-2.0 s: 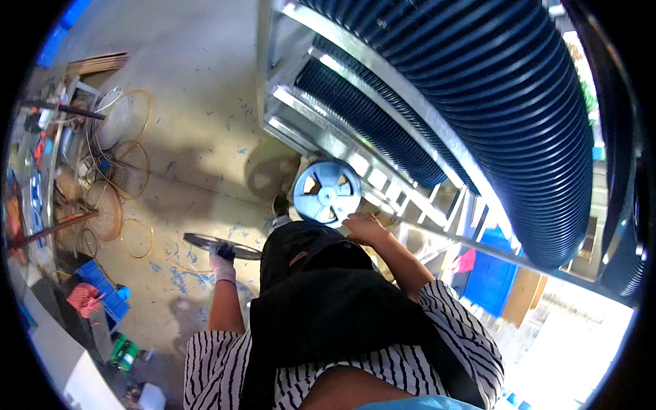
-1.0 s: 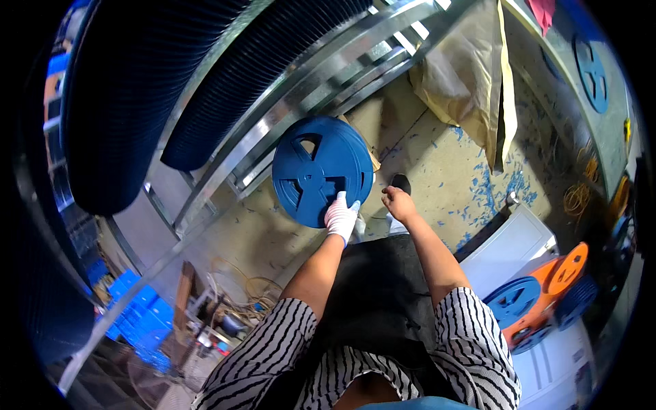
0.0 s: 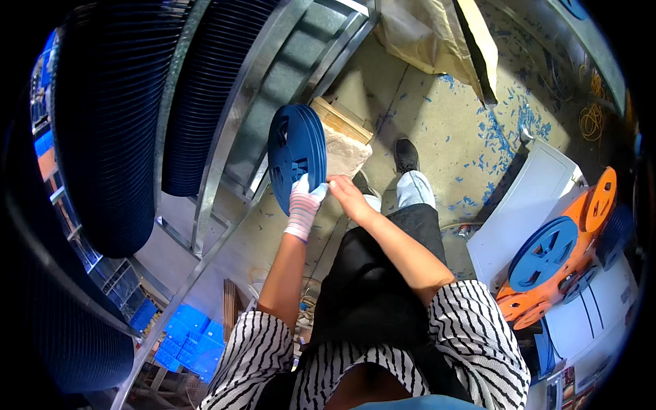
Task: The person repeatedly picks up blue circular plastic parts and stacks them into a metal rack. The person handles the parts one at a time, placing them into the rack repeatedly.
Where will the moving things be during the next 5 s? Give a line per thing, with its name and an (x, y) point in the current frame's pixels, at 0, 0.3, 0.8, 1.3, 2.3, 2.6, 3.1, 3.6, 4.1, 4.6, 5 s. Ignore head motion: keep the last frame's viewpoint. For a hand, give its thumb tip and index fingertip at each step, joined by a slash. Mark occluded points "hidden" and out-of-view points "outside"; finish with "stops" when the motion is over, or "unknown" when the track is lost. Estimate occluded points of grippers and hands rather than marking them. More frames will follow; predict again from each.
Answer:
blue plastic reel disc: (291, 160) (309, 177) (410, 272) (386, 283) (358, 330) (344, 349) (336, 358) (343, 364) (343, 369) (356, 282) (367, 333)
stack of blue plastic reel discs: (301, 160) (330, 177) (430, 275) (409, 280) (371, 325) (363, 343) (357, 351) (360, 358) (366, 366) (378, 267) (390, 322)
left hand: (327, 185)/(317, 177) (315, 220)/(322, 200) (416, 305)/(437, 265) (413, 316)/(423, 273) (267, 383)/(301, 352) outside/(254, 400) outside/(268, 381) outside (233, 398)/(317, 337) (336, 364)/(353, 291) outside/(250, 374)
right hand: (331, 184)/(326, 179) (329, 215)/(335, 186) (440, 296)/(440, 254) (429, 313)/(423, 269) (425, 336)/(425, 306) (415, 339)/(411, 324) (390, 349)/(407, 317) (406, 313)/(474, 285) (417, 315)/(466, 272) (436, 293)/(442, 259) (458, 290)/(460, 296)

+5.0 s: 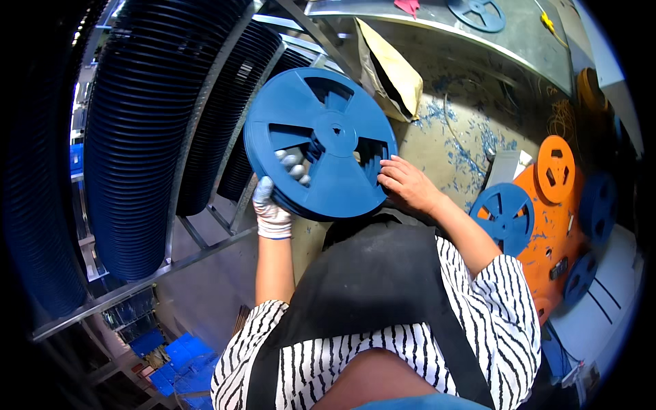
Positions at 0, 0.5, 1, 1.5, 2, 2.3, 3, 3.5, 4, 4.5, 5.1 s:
blue plastic reel disc: (320, 148) (302, 180) (289, 181) (288, 149) (306, 147) (305, 160) (288, 171) (257, 162) (277, 152) (310, 126) (411, 116)
stack of blue plastic reel discs: (326, 140) (403, 113) (405, 106) (444, 93) (319, 137) (320, 154) (419, 122) (431, 107) (430, 102) (334, 119) (412, 113)
left hand: (264, 179)/(279, 152) (272, 185)/(283, 169) (265, 195)/(268, 180) (234, 204)/(238, 176) (272, 184)/(275, 160) (290, 173)/(291, 154) (261, 186)/(265, 170) (201, 223)/(203, 192) (220, 199)/(226, 168) (343, 150)/(344, 132) (257, 152)/(270, 136)
right hand: (390, 193)/(381, 178) (479, 141)/(466, 142) (474, 140)/(462, 138) (471, 168)/(455, 148) (312, 220)/(321, 186) (324, 195)/(329, 172) (498, 143)/(475, 137) (501, 136)/(484, 132) (495, 122)/(473, 119) (345, 162)/(354, 143) (493, 121)/(475, 112)

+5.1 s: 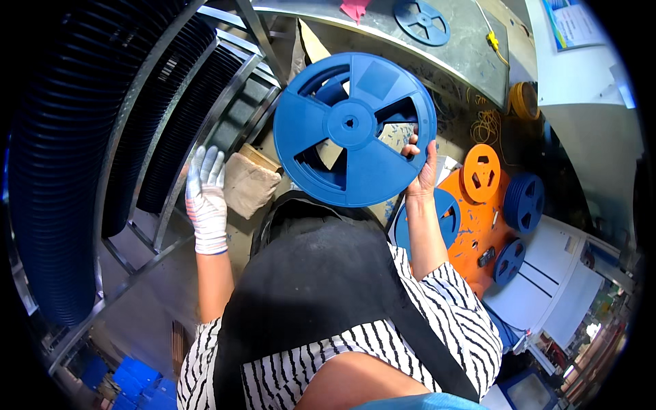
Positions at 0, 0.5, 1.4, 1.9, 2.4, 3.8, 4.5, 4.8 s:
blue plastic reel disc: (352, 129) (305, 117) (238, 69) (235, 76) (224, 68) (218, 46) (205, 72) (207, 72)
stack of blue plastic reel discs: (353, 127) (313, 114) (242, 63) (238, 72) (225, 65) (220, 45) (208, 72) (210, 71)
left hand: (190, 168)/(203, 148) (259, 136)/(271, 127) (216, 70)/(225, 64) (225, 57)/(227, 57) (213, 54)/(213, 55) (184, 58)/(199, 61) (167, 88)/(184, 84) (169, 90)/(187, 85)
right hand: (434, 140)/(417, 130) (356, 130)/(347, 123) (247, 104)/(251, 75) (271, 100)/(277, 111) (271, 95)/(265, 98) (236, 72)/(239, 60) unknown

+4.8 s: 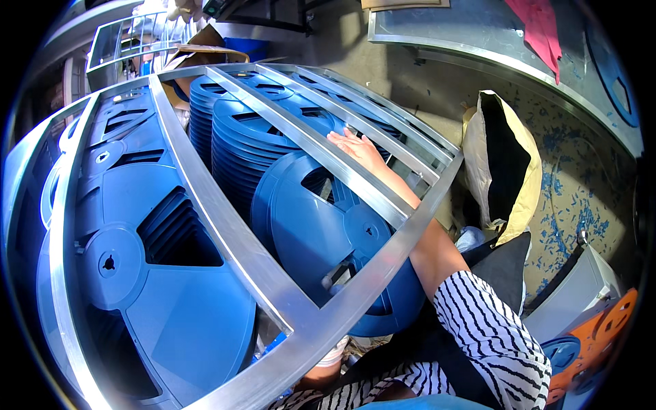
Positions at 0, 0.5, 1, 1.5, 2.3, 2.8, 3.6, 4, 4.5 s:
blue plastic reel disc: (340, 242) (335, 235) (332, 228) (328, 217) (357, 260) (349, 249) (357, 284) (357, 275) (357, 270)
stack of blue plastic reel discs: (343, 240) (339, 232) (335, 224) (331, 211) (360, 244) (358, 219) stops
left hand: (297, 310)/(316, 286) (298, 292)/(314, 266) (290, 262)/(301, 232) (283, 278)/(295, 238) (319, 252)/(317, 223) (314, 252)/(323, 233) (330, 298)/(329, 275) (326, 291)/(328, 270) (324, 293)/(322, 269)
right hand: (336, 147)/(328, 137) (336, 150)/(329, 136) (395, 209)/(391, 183) (404, 231)/(399, 212) (384, 284)/(381, 260) (352, 246)/(359, 224) (331, 242)/(325, 222) (381, 237)/(414, 202) (400, 216)/(431, 189)

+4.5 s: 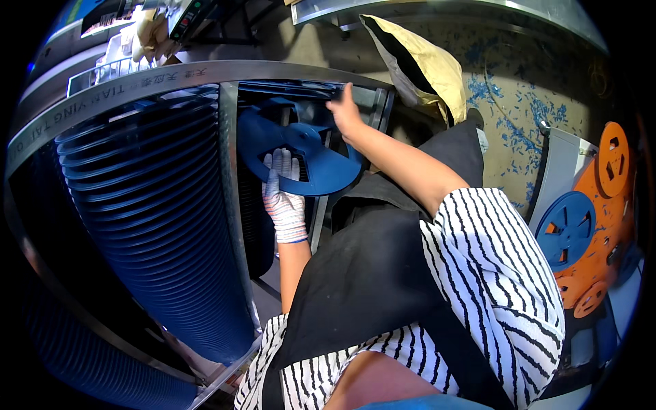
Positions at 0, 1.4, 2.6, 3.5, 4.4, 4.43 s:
blue plastic reel disc: (299, 146) (299, 159) (345, 189) (314, 184) stops
stack of blue plastic reel discs: (289, 90) (350, 113) (355, 176) (305, 116) (294, 95) (294, 95)
left hand: (273, 170)/(270, 154) (277, 163)/(267, 155) (292, 219)/(300, 203) (277, 200)/(278, 184) stops
right hand: (327, 104)/(350, 83) (427, 104)/(422, 98) (437, 209)/(414, 189) (354, 144)/(339, 131) (330, 129)/(333, 109) (329, 124)/(334, 108)

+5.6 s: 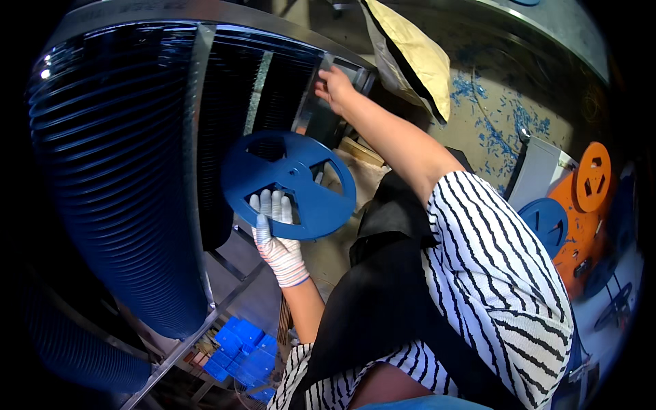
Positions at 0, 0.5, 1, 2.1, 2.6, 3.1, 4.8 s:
blue plastic reel disc: (290, 183) (318, 137) (319, 124) (276, 98) (277, 83) (278, 80) (278, 71)
left hand: (261, 215)/(257, 196) (263, 181)/(264, 156) (240, 176)/(266, 146) (278, 102)/(292, 96) (277, 81)/(283, 78) (282, 81)/(292, 79) (281, 68)/(290, 62)
right hand: (320, 73)/(326, 68) (397, 122)/(389, 117) (407, 114)/(399, 104) (422, 134)/(417, 134) (414, 142)/(409, 142) (416, 147)/(412, 147) (410, 168)/(406, 167)

